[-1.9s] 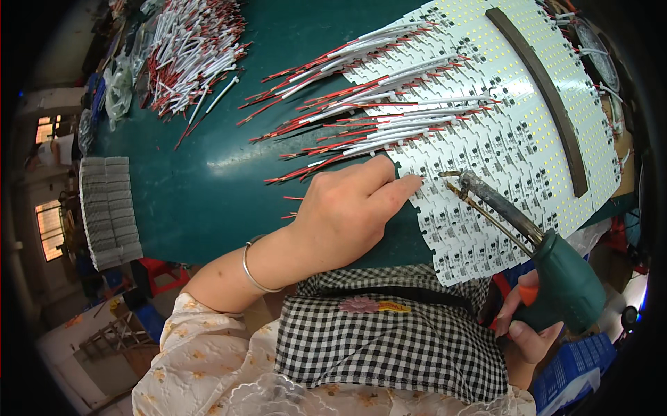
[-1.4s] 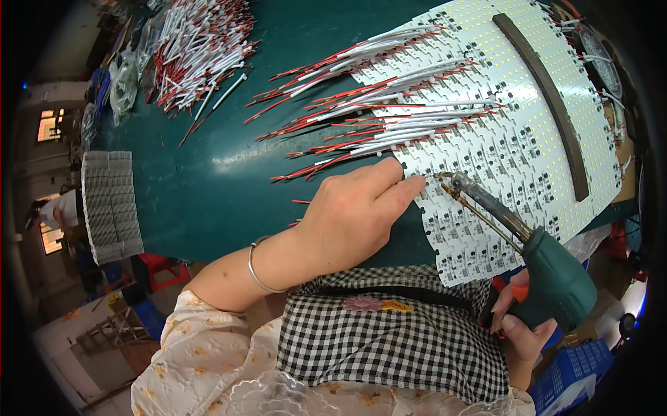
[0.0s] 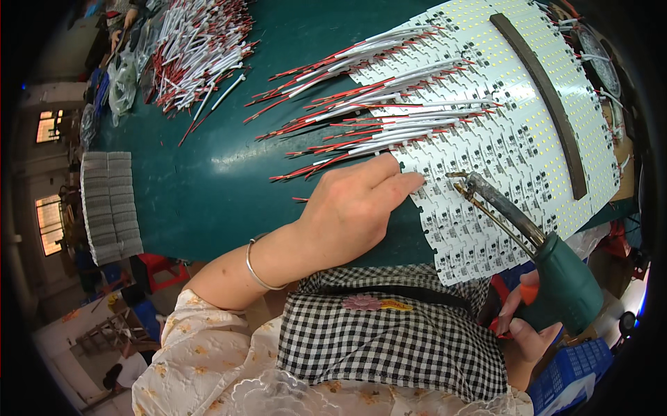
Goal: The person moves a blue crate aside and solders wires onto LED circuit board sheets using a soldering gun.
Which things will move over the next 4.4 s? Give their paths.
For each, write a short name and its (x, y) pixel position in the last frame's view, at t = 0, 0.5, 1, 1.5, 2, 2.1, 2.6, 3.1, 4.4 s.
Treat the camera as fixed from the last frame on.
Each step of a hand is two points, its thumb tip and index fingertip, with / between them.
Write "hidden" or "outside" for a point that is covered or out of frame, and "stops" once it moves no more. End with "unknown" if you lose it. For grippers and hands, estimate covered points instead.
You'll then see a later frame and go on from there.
green soldering gun: (558, 266) (543, 279) (528, 284) (574, 270) (598, 252) (599, 241) (604, 248) hidden hidden
bunch of red and white wires: hidden hidden hidden hidden hidden hidden (203, 57) (209, 60) (227, 75)
left hand: (386, 189)/(419, 180) (388, 192)/(422, 188) (389, 192)/(421, 189) (392, 194)/(420, 190) (302, 198)/(306, 186) (260, 156)/(254, 135) (247, 74)/(230, 53) (218, 65)/(226, 50) (259, 54)/(259, 37)
right hand: (513, 323)/(532, 270) (503, 324)/(522, 279) (485, 326)/(506, 286) (529, 325)/(544, 265) (555, 315)/(569, 252) (559, 308)/(573, 246) (558, 308)/(574, 249) (624, 278)/(636, 226) (609, 283)/(623, 223)

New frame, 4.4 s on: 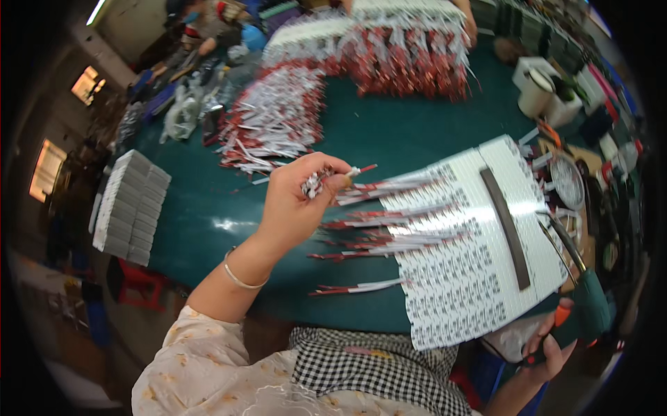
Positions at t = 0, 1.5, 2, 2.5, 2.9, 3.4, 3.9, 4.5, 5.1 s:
green soldering gun: (588, 291) (501, 333) (501, 336) (514, 340) (500, 346) (496, 350) (528, 327) (530, 334) (519, 346)
bunch of red and white wires: (321, 181) (375, 279) (375, 279) (375, 280) (374, 279) (373, 281) (380, 283) (371, 267) (382, 278)
left hand: (347, 179)/(349, 168) (399, 289)/(417, 273) (399, 288)/(417, 273) (397, 289)/(416, 274) (397, 291)/(417, 278) (399, 292)/(416, 280) (389, 291)/(417, 281) (389, 273)/(415, 257) (400, 285)/(426, 272)
right hand: (550, 338)/(566, 298) (469, 366)/(484, 338) (470, 367)/(483, 347) (479, 376)/(492, 343) (468, 376)/(483, 346) (460, 379)/(477, 350) (497, 367)/(502, 337) (494, 372)/(508, 334) (486, 379)/(499, 344)

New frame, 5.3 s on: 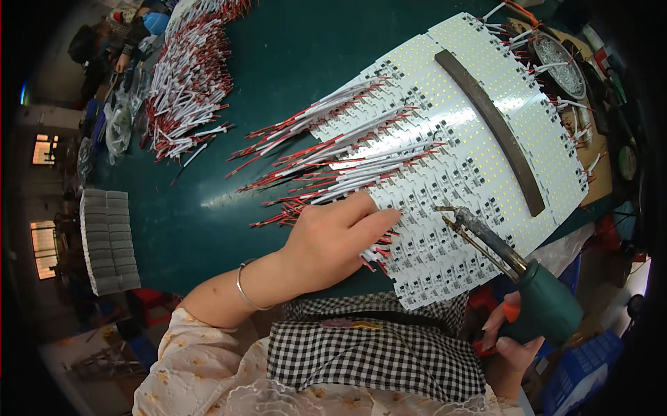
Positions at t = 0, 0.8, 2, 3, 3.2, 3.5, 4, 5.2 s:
green soldering gun: (542, 291) (515, 285) (521, 299) (556, 285) (564, 282) (555, 285) (546, 281) (537, 280)
bunch of red and white wires: (338, 235) (343, 234) (344, 234) (341, 236) (344, 232) (353, 226) (353, 230) (355, 231)
left hand: (369, 235)/(395, 212) (372, 237)/(392, 215) (375, 236)/(396, 219) (362, 232)/(387, 210) (359, 208)/(386, 182) (365, 219)/(412, 189) (380, 227)/(404, 206) (373, 228)/(404, 207)
right hand: (499, 342)/(513, 288) (476, 330)/(486, 294) (483, 342)/(498, 300) (512, 339)/(523, 286) (518, 338)/(530, 283) (510, 338)/(521, 287) (504, 335)/(515, 284) (482, 331)/(501, 284)

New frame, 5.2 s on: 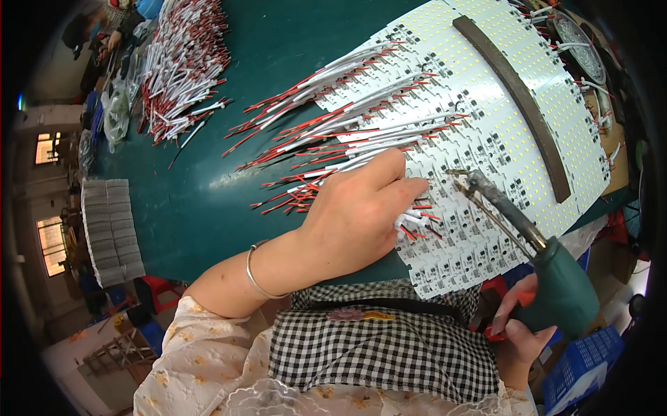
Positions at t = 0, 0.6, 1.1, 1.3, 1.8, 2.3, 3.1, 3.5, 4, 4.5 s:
green soldering gun: (558, 272) (546, 291) (526, 294) (560, 290) (585, 278) (572, 274) (551, 274) (546, 270) (552, 269) (565, 283)
bunch of red and white wires: (367, 212) (366, 211) (371, 218) (372, 219) (369, 204) (383, 201) stops
left hand: (387, 209)/(422, 185) (388, 209)/(428, 191) (396, 212)/(422, 195) (398, 213)/(421, 197) (383, 182)/(410, 165) (387, 192)/(433, 175) (398, 198)/(433, 181) (397, 198)/(438, 177) (395, 199)/(438, 178) (399, 203)/(440, 184)
right hand: (499, 324)/(520, 274) (506, 335)/(521, 291) (480, 332)/(500, 298) (507, 337)/(523, 291) (536, 333)/(550, 276) (526, 327)/(541, 273) (508, 326)/(521, 273) (505, 319)/(521, 270) (509, 316)/(525, 270) (520, 330)/(534, 282)

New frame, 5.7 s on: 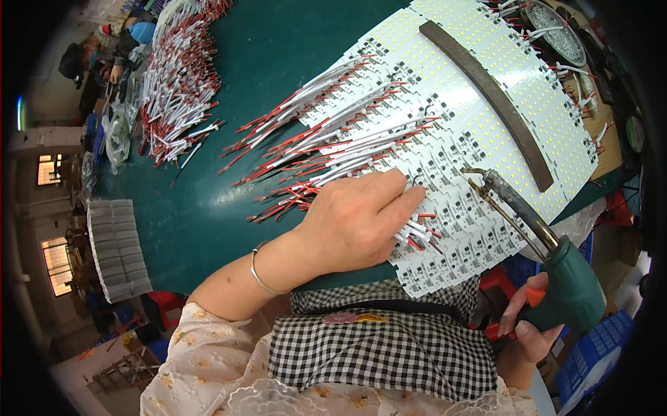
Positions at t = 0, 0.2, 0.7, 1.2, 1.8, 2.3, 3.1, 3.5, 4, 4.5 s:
green soldering gun: (567, 270) (575, 268) (568, 264) (562, 262) (548, 257) (540, 257) (560, 274) (540, 272) (576, 267) (583, 260)
bunch of red and white wires: (373, 220) (367, 205) (374, 204) (374, 207) (372, 203) (373, 198) (379, 207) (378, 210) (382, 214) (382, 187)
left hand: (384, 217)/(417, 192) (380, 196)/(410, 166) (373, 193)/(424, 166) (378, 194)/(420, 175) (373, 198)/(423, 178) (372, 198)/(422, 176) (401, 201)/(427, 182) (407, 206)/(424, 183) (398, 204)/(425, 185) (382, 175)/(432, 140)
right hand: (522, 323)/(535, 272) (529, 323)/(542, 270) (524, 319)/(536, 266) (520, 314)/(532, 264) (509, 313)/(521, 264) (501, 305)/(513, 271) (517, 323)/(530, 275) (500, 320)/(513, 280) (531, 319)/(543, 272) (537, 319)/(547, 263)

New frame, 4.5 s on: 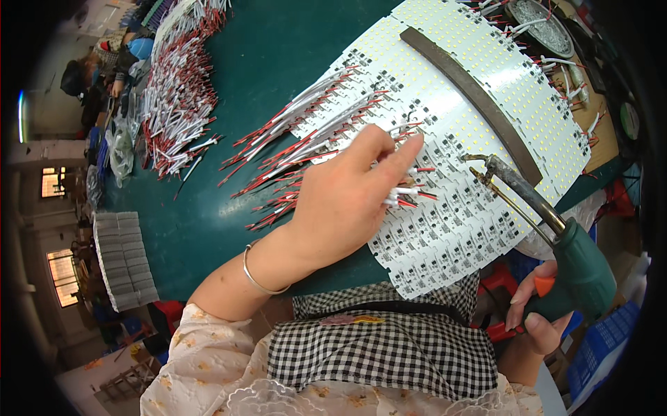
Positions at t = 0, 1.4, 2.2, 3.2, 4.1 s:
green soldering gun: (578, 255) (542, 248) (569, 257) (579, 250) (576, 243)
bunch of red and white wires: (370, 192) (370, 200) (372, 201) (379, 208) (385, 181)
left hand: (370, 181)/(415, 144) (376, 192)/(418, 169) (382, 190)/(421, 166) (397, 201)/(423, 182) (396, 174)/(428, 136)
right hand: (532, 316)/(542, 259) (505, 301)/(516, 259) (524, 313)/(535, 262) (534, 309)/(545, 255) (538, 303)/(549, 244)

